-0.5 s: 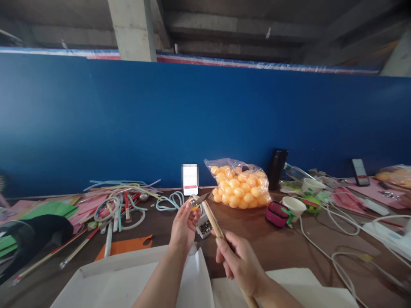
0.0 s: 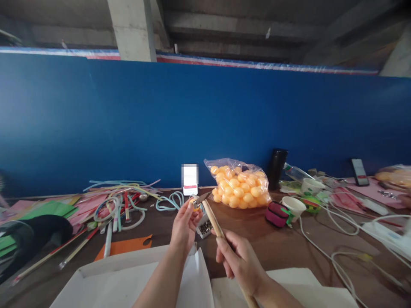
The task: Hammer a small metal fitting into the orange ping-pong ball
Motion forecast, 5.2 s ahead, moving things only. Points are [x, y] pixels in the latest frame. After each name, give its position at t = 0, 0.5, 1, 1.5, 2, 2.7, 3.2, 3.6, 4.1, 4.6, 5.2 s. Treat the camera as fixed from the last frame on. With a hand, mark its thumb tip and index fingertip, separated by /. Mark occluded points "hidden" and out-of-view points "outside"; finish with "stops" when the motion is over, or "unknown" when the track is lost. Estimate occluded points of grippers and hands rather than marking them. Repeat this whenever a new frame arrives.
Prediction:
small wooden-handled hammer: [220, 236] [220, 237] [222, 236] [218, 238] [217, 239] [234, 233] [241, 241] [243, 245] [236, 241] stops
right hand: [218, 236]/[212, 235] [218, 237]/[212, 235] [220, 236]/[213, 234] [217, 239]/[211, 238] [216, 239]/[211, 239] [228, 226]/[225, 228] [235, 239]/[234, 231] [232, 239]/[232, 230] [212, 223]/[209, 225] [209, 220]/[206, 222] [206, 222]/[204, 224]

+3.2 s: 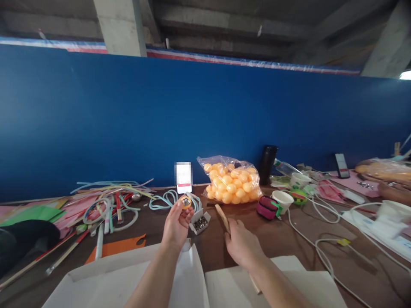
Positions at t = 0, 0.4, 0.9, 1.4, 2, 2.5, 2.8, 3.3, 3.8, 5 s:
right hand: [228, 233]/[227, 225] [225, 234]/[225, 225] [205, 220]/[203, 221] [202, 217]/[199, 219] [200, 219]/[198, 221] [200, 221]/[199, 219] [200, 222]/[199, 220] [199, 222]/[198, 219] [197, 221]/[196, 219] [201, 203]/[201, 206]

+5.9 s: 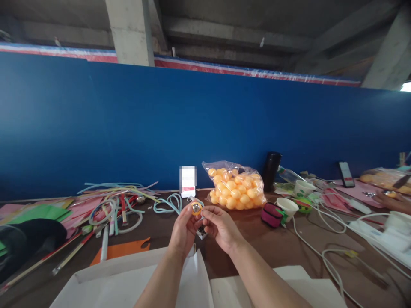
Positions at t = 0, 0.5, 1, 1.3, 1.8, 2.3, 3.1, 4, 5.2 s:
left hand: [193, 207]/[196, 201] [193, 206]/[197, 205] [196, 209]/[200, 202] stops
right hand: [204, 211]/[202, 210] [204, 211]/[203, 210] [206, 209]/[205, 208] [206, 210]/[205, 210] [206, 211]/[205, 212] [206, 212]/[206, 213] [206, 213]/[207, 214] [206, 213]/[210, 216] [222, 221]/[226, 221]

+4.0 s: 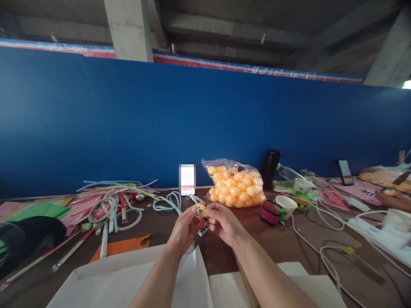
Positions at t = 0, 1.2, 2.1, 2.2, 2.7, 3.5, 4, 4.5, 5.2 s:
small wooden-handled hammer: [235, 247] [235, 247] [229, 224] [227, 227] [224, 229] [225, 229] [225, 230] [225, 229] [223, 232]
orange ping-pong ball with metal studs: [200, 211] [200, 211] [193, 206] [193, 206] [193, 207] stops
small metal tack: [200, 211] [200, 210] [194, 205] [194, 205] [193, 205] [191, 205] stops
left hand: [197, 207]/[203, 203] [196, 207]/[201, 202] [190, 204]/[192, 203] [190, 205]/[192, 202] [189, 203]/[191, 203] [189, 203]/[191, 203] [187, 203]/[191, 202] [185, 203]/[190, 202] [184, 202]/[190, 203]
right hand: [205, 210]/[209, 214] [221, 218]/[225, 218] [228, 225]/[227, 237] [226, 229]/[226, 242] [225, 231]/[224, 245] [226, 231]/[223, 243] [225, 232]/[224, 246] [226, 231]/[224, 243] [224, 234]/[222, 245]

